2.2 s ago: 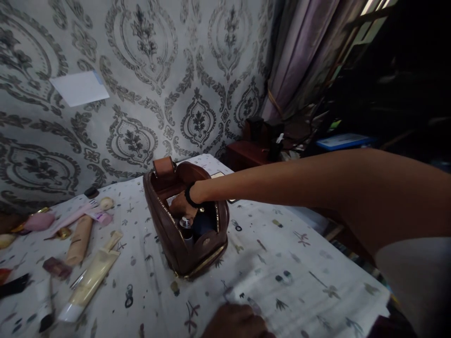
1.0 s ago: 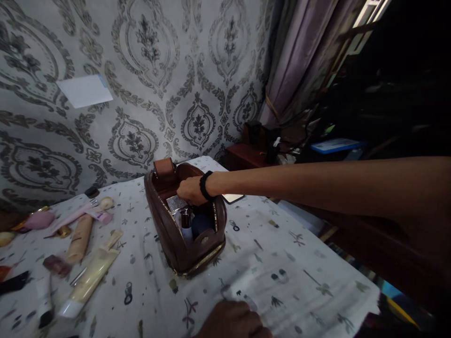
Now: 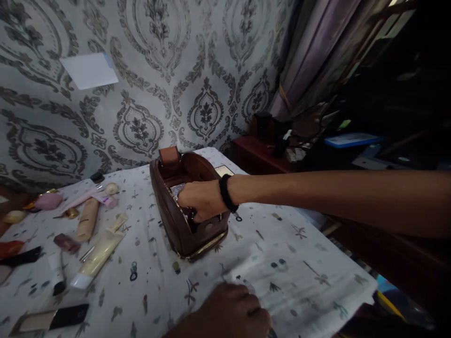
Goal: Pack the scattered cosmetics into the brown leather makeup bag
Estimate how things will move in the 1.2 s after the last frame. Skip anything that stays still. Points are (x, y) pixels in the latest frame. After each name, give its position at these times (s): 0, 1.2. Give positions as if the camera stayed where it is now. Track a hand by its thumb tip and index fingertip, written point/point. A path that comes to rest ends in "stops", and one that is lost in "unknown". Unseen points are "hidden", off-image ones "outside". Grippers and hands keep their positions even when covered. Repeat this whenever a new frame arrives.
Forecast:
right hand: (194, 216)/(187, 212) (194, 231)/(190, 217)

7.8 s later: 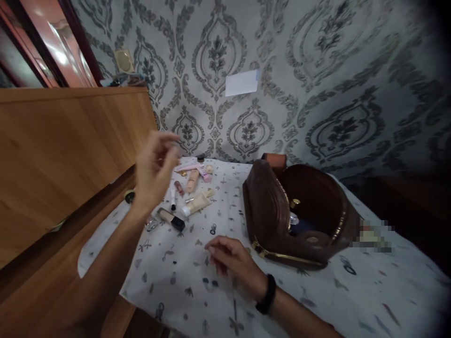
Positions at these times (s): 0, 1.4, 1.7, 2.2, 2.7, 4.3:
cream makeup sponge: (209, 170) (209, 170) (209, 170) (209, 170) (214, 169) (228, 168)
left hand: (178, 153)/(181, 145) (188, 171)/(189, 166) (188, 173)/(187, 168) (203, 168)/(204, 164) (214, 171)/(215, 169) (174, 162)/(174, 160)
right hand: (207, 245)/(207, 251) (216, 227)/(209, 231) (217, 228)/(209, 231) (215, 227)/(208, 230) (214, 226)/(208, 231) (215, 223)/(210, 228)

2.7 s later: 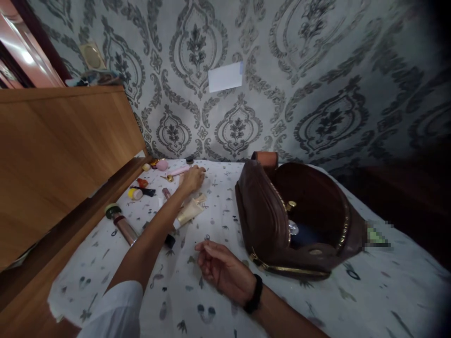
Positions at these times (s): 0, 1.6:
cream makeup sponge: (203, 172) (217, 173)
left hand: (203, 175)/(204, 172) (160, 167)/(160, 165)

